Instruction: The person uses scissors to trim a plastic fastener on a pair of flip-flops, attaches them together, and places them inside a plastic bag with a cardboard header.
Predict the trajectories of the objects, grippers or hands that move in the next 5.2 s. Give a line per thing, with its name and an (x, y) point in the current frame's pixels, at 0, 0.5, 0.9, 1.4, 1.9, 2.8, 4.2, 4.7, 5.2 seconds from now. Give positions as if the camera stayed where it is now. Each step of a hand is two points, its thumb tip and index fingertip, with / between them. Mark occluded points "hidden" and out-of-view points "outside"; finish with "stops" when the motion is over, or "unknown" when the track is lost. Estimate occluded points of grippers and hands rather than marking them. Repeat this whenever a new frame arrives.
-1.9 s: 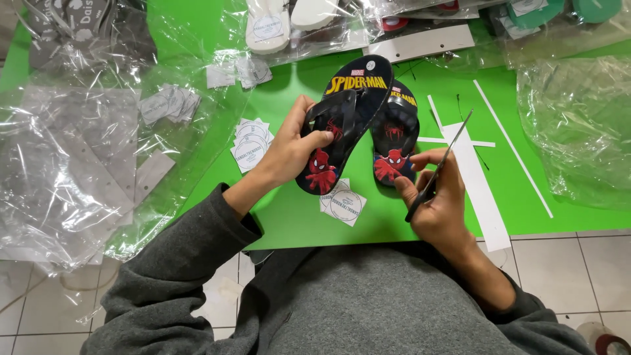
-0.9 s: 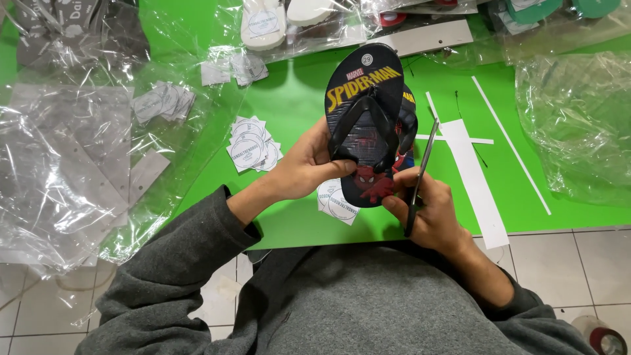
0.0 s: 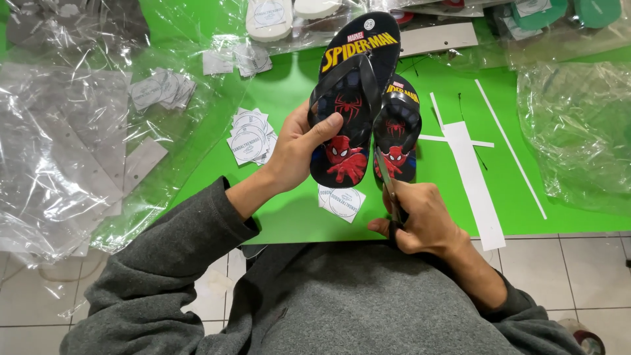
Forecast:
black Spider-Man flip-flop: (351, 102) (354, 105) (344, 91) (334, 87) (330, 86) stops
left hand: (339, 114)/(346, 108) (339, 119)/(348, 110) (335, 119)/(335, 96) (327, 126)/(318, 102) (326, 128)/(314, 107) (327, 127)/(315, 105) (322, 127)/(315, 99) (324, 126)/(315, 102) (331, 122)/(322, 103)
right hand: (367, 223)/(391, 210) (362, 225)/(380, 211) (363, 222)/(376, 212) (365, 215)/(369, 206) (365, 212)/(367, 202) (366, 213)/(369, 204) (367, 209)/(369, 206) (368, 206)/(365, 200) (368, 204)/(363, 198)

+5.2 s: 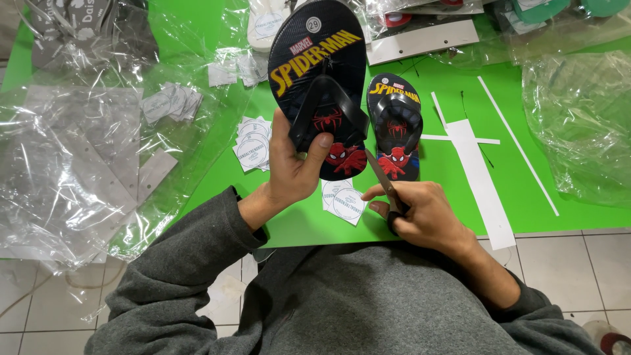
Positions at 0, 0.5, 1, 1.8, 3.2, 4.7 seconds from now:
black Spider-Man flip-flop: (322, 91) (323, 89) (345, 98) (350, 103) (334, 92) (331, 89)
left hand: (326, 126)/(316, 108) (327, 128)/(317, 103) (335, 122)/(342, 107) (338, 125)/(344, 112) (330, 123)/(326, 99) (330, 121)/(323, 104)
right hand: (370, 205)/(365, 199) (370, 205)/(363, 193) (370, 214)/(382, 196) (369, 213)/(380, 203) (369, 204)/(381, 177) (378, 192)/(388, 176)

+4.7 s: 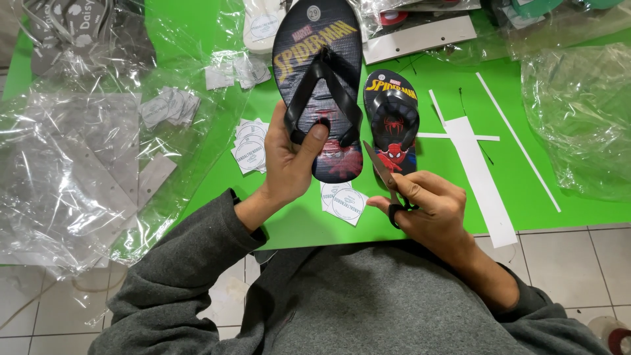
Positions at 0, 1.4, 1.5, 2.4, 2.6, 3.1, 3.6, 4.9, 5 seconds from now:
black-handled scissors: (389, 182) (384, 186) (384, 186) (387, 186) (385, 186) (382, 186) (384, 186) (378, 192) (378, 192)
left hand: (322, 123)/(316, 106) (328, 123)/(321, 106) (328, 123)/(321, 105) (319, 118)/(315, 105) (320, 121)/(317, 103) (322, 123)/(318, 107) (324, 122)/(318, 108) (309, 113)/(308, 105) (311, 115)/(308, 107)
right hand: (375, 193)/(384, 176) (367, 207)/(376, 178) (367, 206)/(377, 178) (368, 209)/(378, 179) (366, 211)/(378, 178) (363, 212)/(374, 180) (367, 205)/(375, 177) (360, 222)/(369, 184) (361, 221)/(369, 185)

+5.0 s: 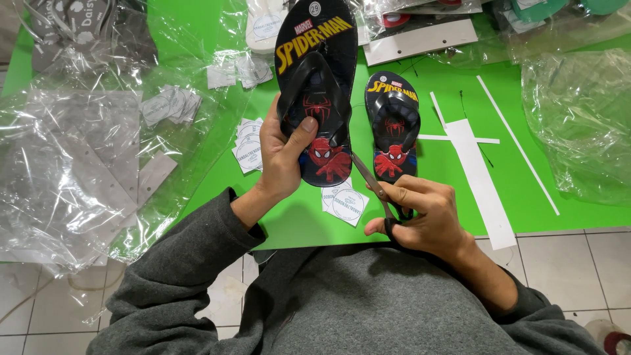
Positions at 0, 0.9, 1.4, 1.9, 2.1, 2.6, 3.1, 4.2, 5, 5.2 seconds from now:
black Spider-Man flip-flop: (317, 93) (316, 90) (327, 95) (318, 104) (316, 105) (307, 109) (308, 112) (315, 116) (329, 114) (333, 111)
black-handled scissors: (381, 192) (387, 191) (386, 183) (389, 181) (387, 180) (391, 177) (398, 175) (401, 180) (422, 166) (441, 155)
left hand: (315, 114)/(313, 107) (317, 112)/(313, 104) (319, 116)/(322, 107) (324, 132)/(334, 115) (314, 146)/(352, 119) (274, 108)/(335, 106) (312, 129)/(317, 91) (329, 141)/(320, 93) (310, 115)/(352, 106) (313, 110)/(353, 106)
right hand: (362, 222)/(371, 185) (368, 210)/(374, 183) (364, 213)/(372, 178) (366, 209)/(373, 176) (365, 210)/(372, 177) (367, 206)/(374, 173) (370, 203)/(381, 181) (371, 203)/(392, 195) (403, 184)/(437, 156) (423, 190)/(445, 182)

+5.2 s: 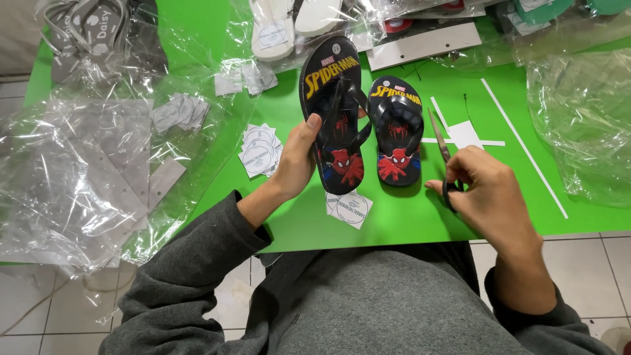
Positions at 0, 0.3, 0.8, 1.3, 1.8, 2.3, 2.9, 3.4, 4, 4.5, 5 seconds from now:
black Spider-Man flip-flop: (336, 115) (336, 120) (331, 123) (333, 123) (349, 129) stops
black-handled scissors: (446, 158) (482, 159) (497, 152) (516, 157) stops
thin black plastic fastener: (470, 118) (470, 118) (470, 118) (470, 118) (480, 100) (488, 63) (508, 49) (468, 68) (477, 66) (499, 60) (479, 66)
left hand: (317, 114)/(356, 110) (320, 114)/(340, 116) (312, 107)/(323, 103) (344, 138)/(320, 91) (345, 144)/(329, 104) (346, 147)/(329, 111) (356, 150)/(347, 116) (354, 152)/(348, 130) (350, 148)/(345, 133) (364, 128)/(347, 132) (371, 129)/(358, 130)
right hand: (428, 192)/(450, 185) (468, 185)/(494, 188) (489, 180)/(489, 180) (509, 113)/(512, 115) (460, 95)/(479, 97) (468, 62)/(470, 68) (479, 44)/(479, 55) (449, 66)/(453, 70) (456, 61)/(461, 67) (457, 63)/(463, 65) (445, 65)/(451, 72)

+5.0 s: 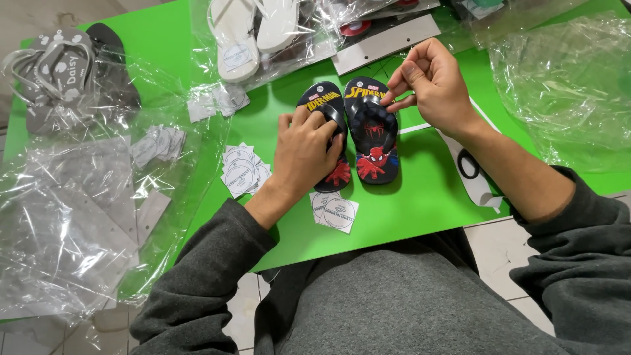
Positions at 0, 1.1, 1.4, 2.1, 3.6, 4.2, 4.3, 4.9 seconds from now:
thin black plastic fastener: (400, 69) (358, 130) (359, 133) (355, 128) (353, 133) stops
left hand: (342, 134)/(330, 136) (352, 134)/(348, 133) (353, 139)/(352, 137) (348, 131)/(352, 121) (349, 132)/(349, 132) stops
right hand: (401, 62)/(408, 68) (366, 123)/(366, 113) (365, 125)/(367, 111) (362, 130)/(362, 124) (358, 126)/(357, 126) (356, 129)/(356, 126) stops

